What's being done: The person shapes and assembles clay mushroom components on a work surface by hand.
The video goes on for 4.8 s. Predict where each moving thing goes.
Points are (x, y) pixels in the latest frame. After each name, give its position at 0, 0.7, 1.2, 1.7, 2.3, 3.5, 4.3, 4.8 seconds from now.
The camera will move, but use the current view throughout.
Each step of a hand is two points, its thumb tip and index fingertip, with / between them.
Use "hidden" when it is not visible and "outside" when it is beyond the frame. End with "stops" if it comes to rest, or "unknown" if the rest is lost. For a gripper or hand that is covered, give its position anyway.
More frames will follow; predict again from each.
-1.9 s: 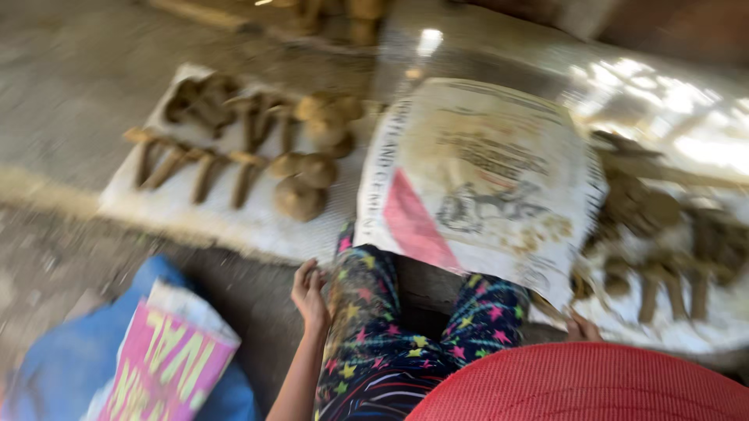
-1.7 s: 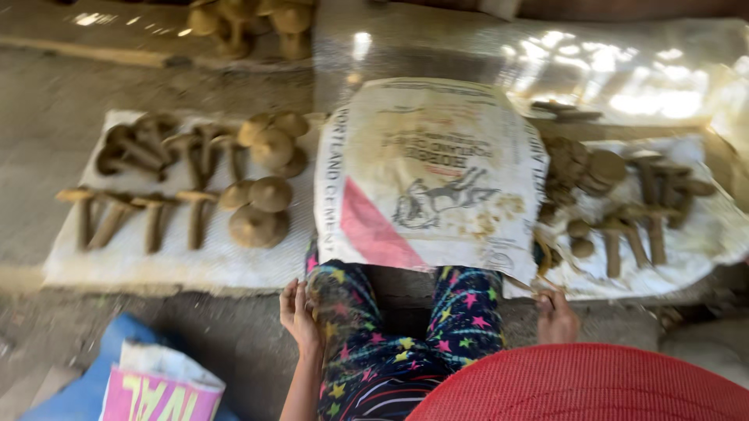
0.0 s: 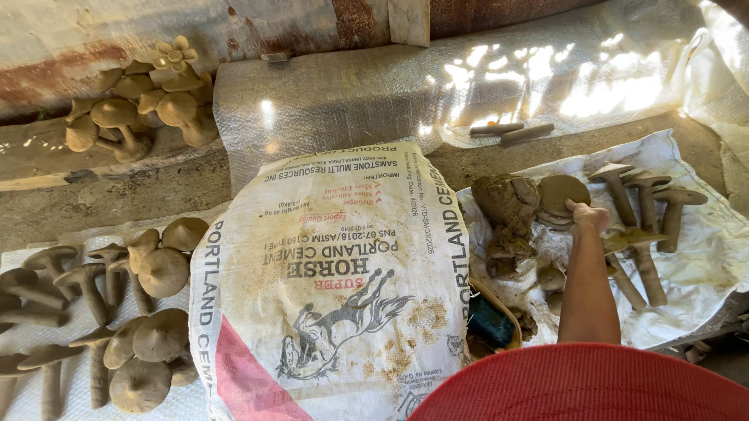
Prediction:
round clay disc: (563, 193) (569, 200) (564, 175) (305, 338) (286, 354) (309, 339) (327, 320) (327, 320)
right hand: (566, 197)/(579, 212) (571, 196)/(582, 198) (575, 175)/(604, 160) (347, 274)/(340, 253) (308, 331)/(293, 280) (308, 325)/(293, 273) (154, 407)/(139, 365) (154, 389)/(148, 371)

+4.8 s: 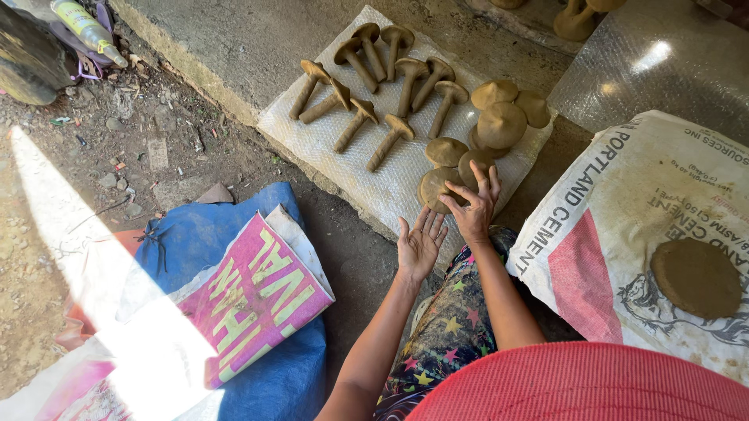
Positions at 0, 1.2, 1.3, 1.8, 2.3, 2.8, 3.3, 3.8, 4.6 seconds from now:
round clay disc: (696, 278) (688, 274) (691, 273) (693, 282) (699, 285) (682, 290) (692, 283) (695, 278) (712, 279)
left hand: (399, 217)/(430, 205) (687, 381)/(700, 316) (690, 380)/(697, 311) (689, 383)/(698, 319) (687, 383)/(704, 324) (651, 315)/(688, 298) (653, 315)/(696, 299) (657, 312)/(699, 293) (664, 307)/(708, 292)
right hand: (439, 198)/(447, 183) (643, 285)/(657, 226) (643, 282)/(659, 226) (638, 248)/(661, 229) (701, 228)/(705, 216) (699, 328)/(664, 231) (700, 334)/(668, 242) (687, 332)/(709, 255) (686, 318)/(724, 305)

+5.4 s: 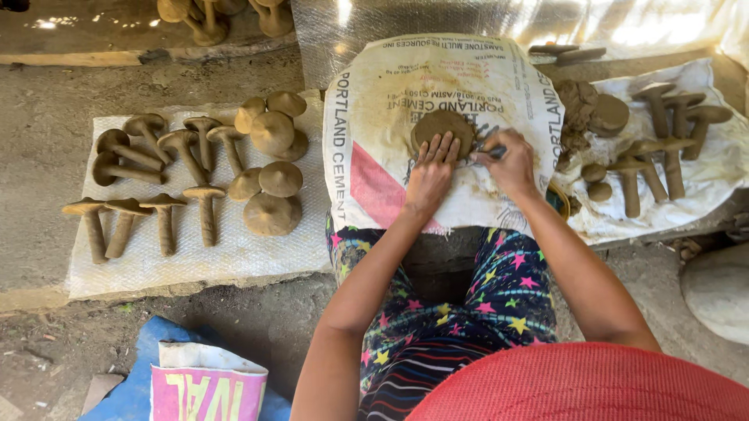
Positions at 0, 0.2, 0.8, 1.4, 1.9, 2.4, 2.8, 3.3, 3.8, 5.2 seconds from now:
round clay disc: (442, 136) (446, 133) (445, 133) (444, 137) (450, 143) (460, 142) (466, 147) (463, 159) (464, 158) (476, 183)
left hand: (445, 166)/(455, 138) (449, 160)/(460, 133) (453, 152)/(457, 128) (454, 160)/(449, 138) (440, 140)/(427, 115) (460, 169)/(426, 107) (468, 166)/(459, 138) (466, 172)/(460, 146) (466, 160)/(451, 130) (455, 177)/(459, 161)
right hand: (475, 152)/(485, 146) (476, 154)/(489, 121) (478, 143)/(478, 123) (506, 120)/(503, 116) (572, 135)/(576, 130) (474, 129)/(470, 108) (448, 166)/(481, 116) (477, 148)/(499, 118) (517, 133)/(523, 115) (479, 218)/(489, 142)

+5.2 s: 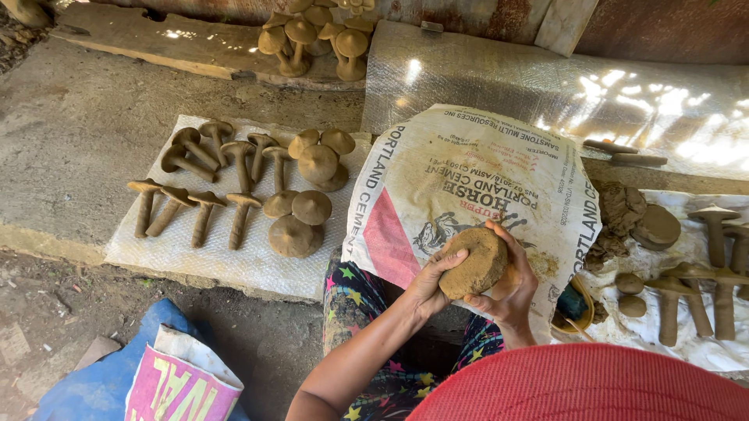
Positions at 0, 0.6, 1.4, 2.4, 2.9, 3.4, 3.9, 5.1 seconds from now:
round clay disc: (473, 263) (468, 268) (471, 284) (463, 279) (470, 238) (462, 217) stops
left hand: (462, 251)/(473, 236) (457, 258)/(470, 239) (466, 272)/(476, 245) (454, 262)/(483, 263) (464, 238)/(459, 219) (469, 243)/(453, 192) (460, 256)/(445, 189) (431, 230)/(420, 191)
right hand: (467, 298)/(497, 228) (481, 289)/(493, 237) (496, 244)/(495, 235) (475, 279)/(489, 244) (504, 225)/(504, 228) (500, 214)/(498, 197) (479, 218)/(470, 192) (496, 183)/(486, 183)

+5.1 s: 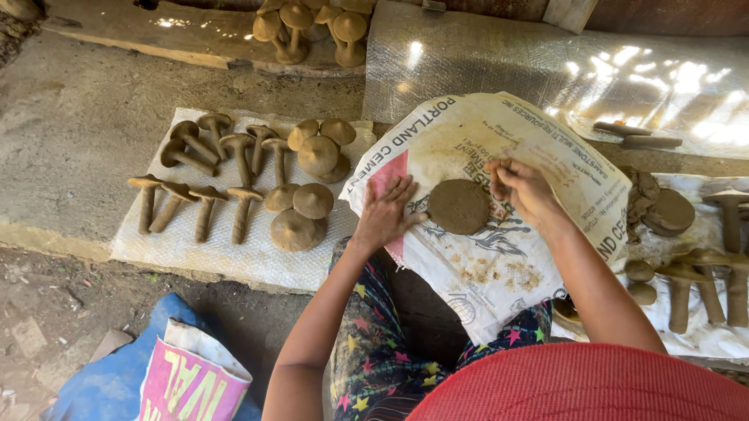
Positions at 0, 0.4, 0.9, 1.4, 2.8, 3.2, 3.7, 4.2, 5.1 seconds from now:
round clay disc: (459, 206) (465, 216) (475, 207) (478, 196) (478, 210) (479, 207) (482, 208) (485, 206) (477, 210)
left hand: (432, 220)/(420, 179) (456, 255)/(421, 212) (462, 254)/(423, 211) (458, 251)/(422, 209) (460, 247)/(426, 188) (462, 245)/(427, 188) (463, 248)/(428, 190) (466, 247)/(428, 190) (480, 237)/(487, 208)
right hand: (500, 169)/(489, 169) (470, 200)/(483, 191) (482, 191)/(490, 179) (638, 188)/(637, 181) (476, 237)/(453, 185) (464, 232)/(456, 187) (451, 207)/(455, 190) (468, 174)/(465, 168) (503, 248)/(467, 180)

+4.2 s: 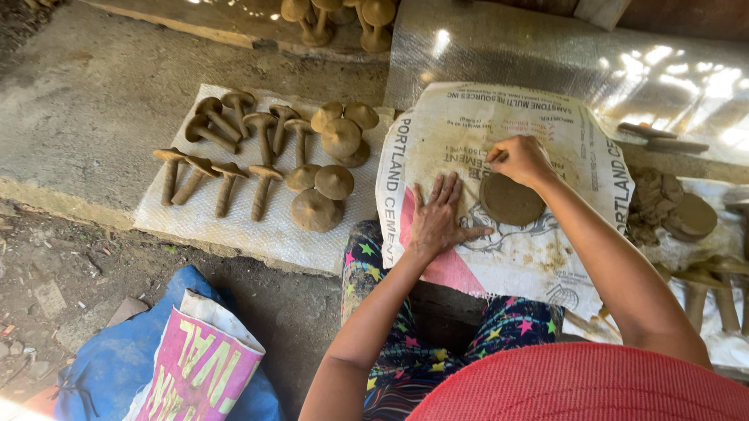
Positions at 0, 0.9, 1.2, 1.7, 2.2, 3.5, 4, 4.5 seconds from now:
left hand: (491, 236)/(454, 178) (505, 228)/(514, 199) (502, 227)/(512, 198) (506, 229)/(515, 198) (509, 230)/(517, 199) (512, 222)/(517, 190) (515, 234)/(499, 172) (510, 232)/(470, 164)
right hand: (493, 166)/(491, 159) (527, 241)/(493, 171) (523, 243)/(501, 169) (516, 241)/(531, 179) (516, 234)/(543, 206) (689, 231)/(682, 230) (650, 228)/(665, 230) (554, 189)/(546, 182)

